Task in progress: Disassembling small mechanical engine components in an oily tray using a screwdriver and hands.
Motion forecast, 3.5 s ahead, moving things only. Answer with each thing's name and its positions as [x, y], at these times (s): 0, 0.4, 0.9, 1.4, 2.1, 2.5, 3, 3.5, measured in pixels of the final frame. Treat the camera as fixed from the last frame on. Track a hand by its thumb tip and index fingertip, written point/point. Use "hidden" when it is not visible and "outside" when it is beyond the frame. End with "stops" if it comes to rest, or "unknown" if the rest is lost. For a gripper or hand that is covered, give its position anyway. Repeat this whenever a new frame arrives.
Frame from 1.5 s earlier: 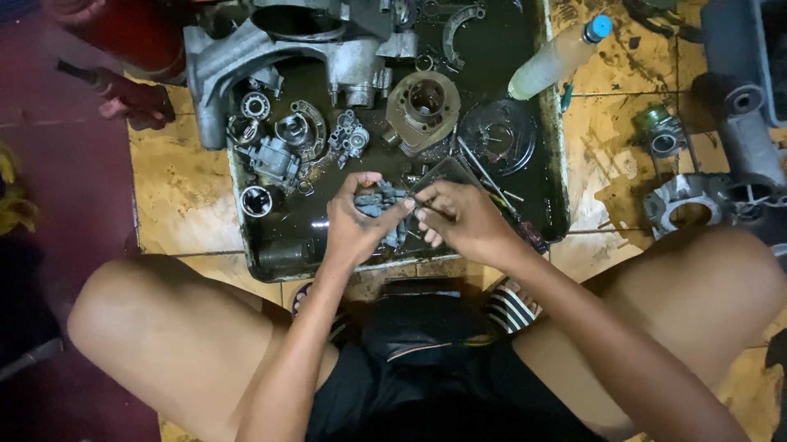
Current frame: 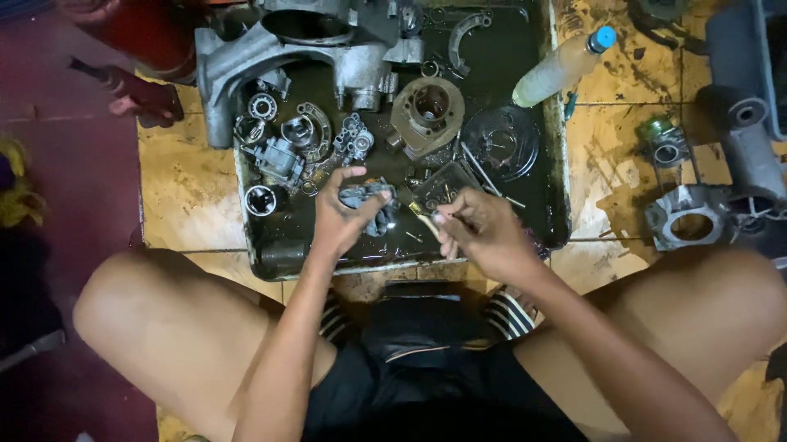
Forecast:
small grey metal engine component: [368, 205] [361, 219] [352, 214] [352, 224] stops
thin dark metal rod: [456, 221] [487, 215] [501, 222] [471, 225] [444, 213] [442, 201] [463, 190] [472, 212]
left hand: [390, 196]/[367, 172] [366, 208]/[346, 215] [370, 223]/[341, 212] [414, 197]/[424, 194] [435, 216]/[433, 200] [433, 205]/[431, 188] [460, 189]/[463, 170] [413, 161]/[407, 166]
right hand: [446, 217]/[446, 215] [469, 215]/[467, 210] [484, 224]/[479, 220] [457, 227]/[455, 227] [443, 210]/[449, 218] [449, 206]/[443, 199] [464, 196]/[456, 188] [465, 217]/[465, 212]

